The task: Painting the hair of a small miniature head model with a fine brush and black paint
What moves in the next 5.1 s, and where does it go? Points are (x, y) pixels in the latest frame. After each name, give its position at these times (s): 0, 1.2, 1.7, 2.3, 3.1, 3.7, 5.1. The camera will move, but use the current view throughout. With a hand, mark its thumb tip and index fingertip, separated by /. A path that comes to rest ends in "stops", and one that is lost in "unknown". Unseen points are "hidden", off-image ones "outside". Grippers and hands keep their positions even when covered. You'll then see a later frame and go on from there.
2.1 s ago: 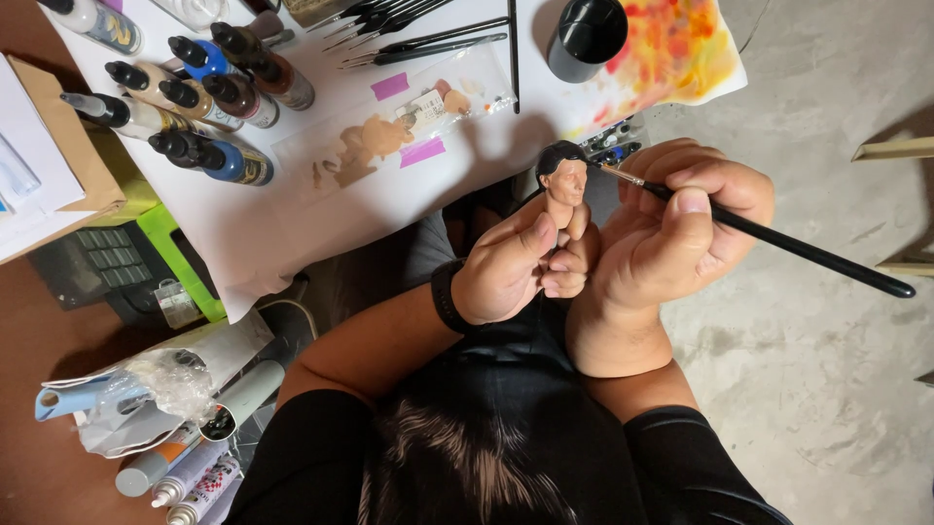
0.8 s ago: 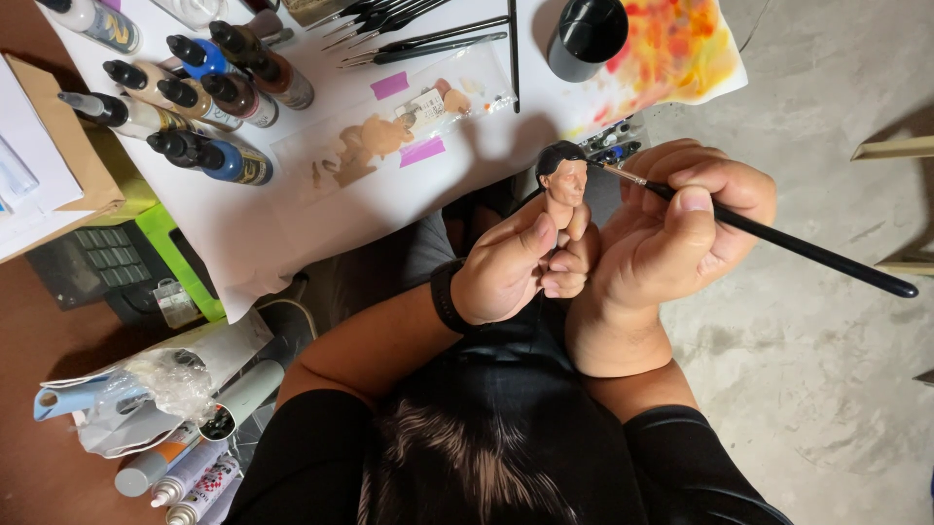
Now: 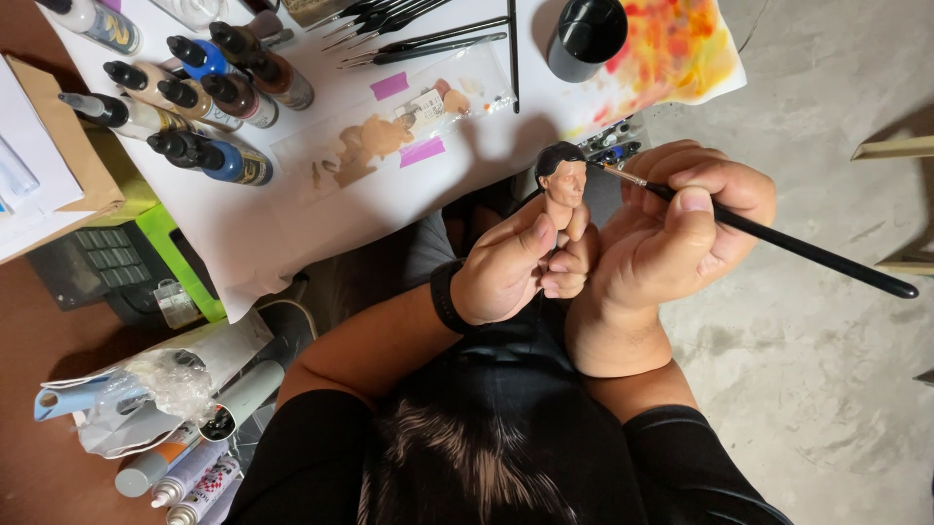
long black fine paintbrush: (756, 229) (736, 256) (735, 238) (737, 242) (734, 242) (736, 244) (726, 265)
left hand: (549, 222)/(577, 223) (538, 224)/(566, 244) (537, 223)/(565, 239) (540, 224)/(565, 240) (536, 225)/(565, 240) (536, 227)/(565, 241) (533, 229)/(558, 245)
right hand: (697, 189)/(684, 193) (678, 205)/(663, 209) (673, 192)/(661, 189) (675, 193)/(662, 194) (667, 196)/(658, 193) (672, 197)/(661, 194) (670, 219)/(659, 218)

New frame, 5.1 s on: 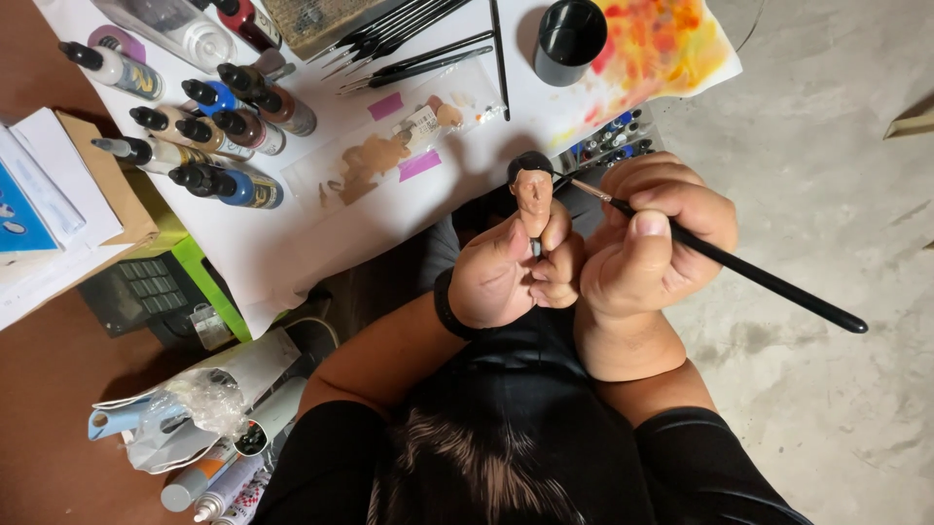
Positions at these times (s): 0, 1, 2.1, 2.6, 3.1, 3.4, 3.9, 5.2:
long black fine paintbrush: (709, 251) (701, 264) (700, 265) (718, 286) (695, 282) (693, 279) (693, 274) (698, 282)
right hand: (649, 209)/(641, 210) (633, 221)/(626, 218) (636, 222)/(628, 218) (659, 248)/(651, 243) (634, 238)/(626, 234) (631, 234)/(622, 230) (632, 229)/(622, 225) (638, 241)/(629, 237)

